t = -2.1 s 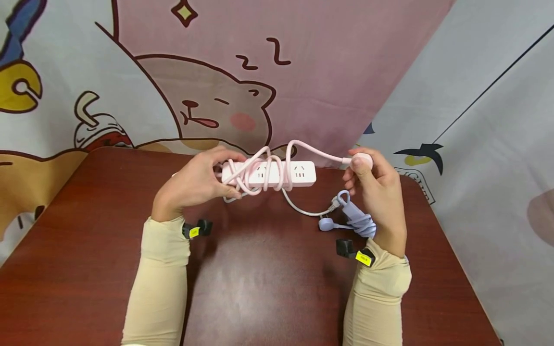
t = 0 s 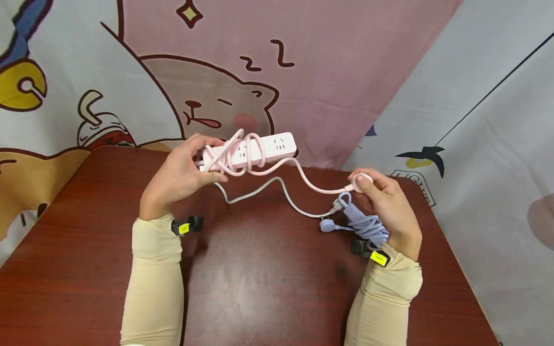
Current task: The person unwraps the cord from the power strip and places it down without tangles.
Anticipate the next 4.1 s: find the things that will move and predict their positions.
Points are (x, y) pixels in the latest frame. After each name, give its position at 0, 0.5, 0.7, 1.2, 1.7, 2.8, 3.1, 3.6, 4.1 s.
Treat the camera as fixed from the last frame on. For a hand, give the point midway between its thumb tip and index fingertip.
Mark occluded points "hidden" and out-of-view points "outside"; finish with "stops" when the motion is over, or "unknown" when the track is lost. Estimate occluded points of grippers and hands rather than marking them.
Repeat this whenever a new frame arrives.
pink power strip with cord: (249, 153) (255, 157) (257, 160) (263, 167) (265, 171) (256, 157) (251, 150) (243, 136) (238, 127)
left hand: (232, 162) (237, 165) (239, 167) (244, 172) (246, 176) (239, 164) (233, 158) (227, 148) (223, 143)
right hand: (360, 180) (359, 180) (360, 178) (368, 169) (387, 160) (419, 166) (422, 172) (408, 190) (366, 189)

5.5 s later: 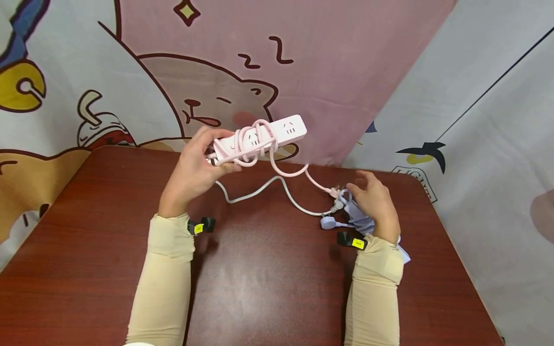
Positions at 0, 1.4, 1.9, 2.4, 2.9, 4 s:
pink power strip with cord: (260, 139) (296, 163) (306, 161) (310, 159) (315, 155) (307, 159)
left hand: (242, 151) (267, 161) (249, 158) (246, 157) (248, 164) (265, 154)
right hand: (360, 176) (330, 166) (340, 162) (344, 162) (349, 159) (345, 160)

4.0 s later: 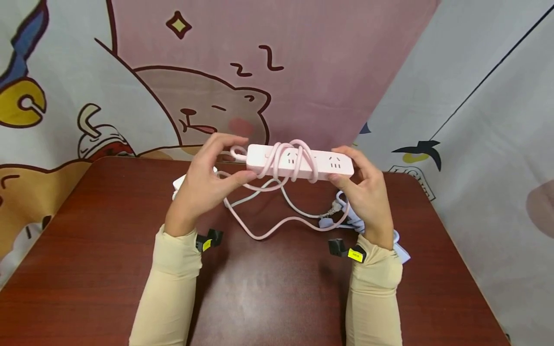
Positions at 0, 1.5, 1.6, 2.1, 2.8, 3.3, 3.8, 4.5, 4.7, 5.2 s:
pink power strip with cord: (299, 162) (285, 193) (282, 192) (274, 188) (265, 154) (257, 146) (253, 146) (259, 157) (262, 161) (268, 169)
left hand: (258, 159) (254, 186) (251, 185) (242, 182) (236, 160) (227, 150) (222, 150) (229, 158) (232, 161) (237, 167)
right hand: (337, 162) (320, 180) (320, 177) (317, 176) (322, 166) (323, 174) (325, 171) (332, 168) (333, 166) (336, 162)

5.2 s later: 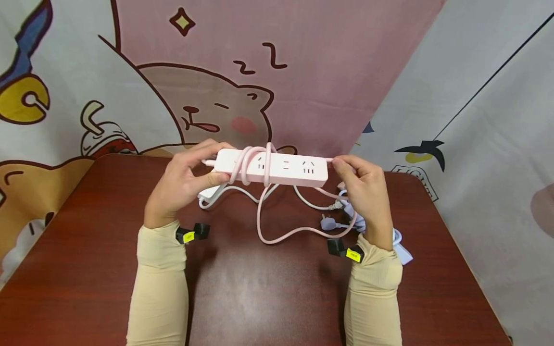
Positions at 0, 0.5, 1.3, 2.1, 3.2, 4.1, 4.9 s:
pink power strip with cord: (271, 167) (275, 175) (270, 175) (264, 156) (256, 142) (263, 154) (272, 178)
left hand: (240, 166) (244, 170) (242, 169) (236, 156) (226, 146) (231, 154) (244, 172)
right hand: (340, 161) (348, 156) (356, 155) (359, 161) (347, 171) (350, 165) (367, 156)

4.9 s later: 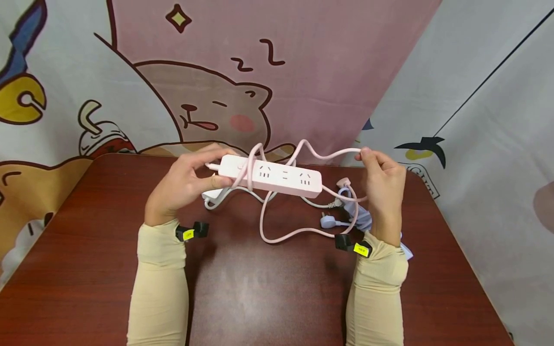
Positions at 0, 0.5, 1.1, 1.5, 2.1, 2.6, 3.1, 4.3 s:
pink power strip with cord: (270, 176) (269, 179) (261, 164) (252, 146) (236, 132) (233, 130) (236, 129) (255, 172)
left hand: (242, 170) (244, 173) (239, 161) (231, 149) (213, 138) (209, 136) (210, 136) (226, 166)
right hand: (367, 153) (375, 149) (379, 151) (378, 158) (379, 167) (377, 167) (373, 168) (392, 166)

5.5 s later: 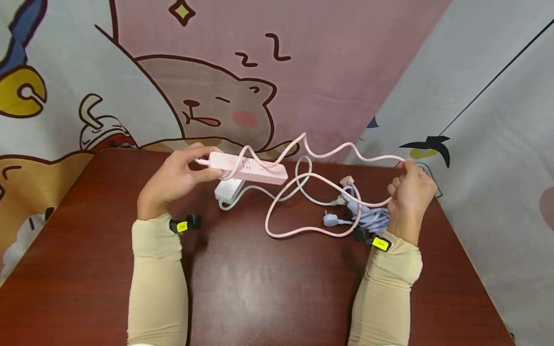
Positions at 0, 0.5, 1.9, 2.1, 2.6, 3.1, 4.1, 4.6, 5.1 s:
pink power strip with cord: (248, 168) (234, 148) (252, 167) (253, 193) (249, 202) (225, 209) (182, 209) (194, 214) (198, 217)
left hand: (228, 163) (216, 147) (222, 163) (226, 181) (228, 188) (213, 164) (199, 176) (206, 178) (205, 172)
right hand: (409, 162) (408, 163) (410, 166) (414, 166) (415, 166) (415, 164) (384, 169) (372, 170) (362, 180)

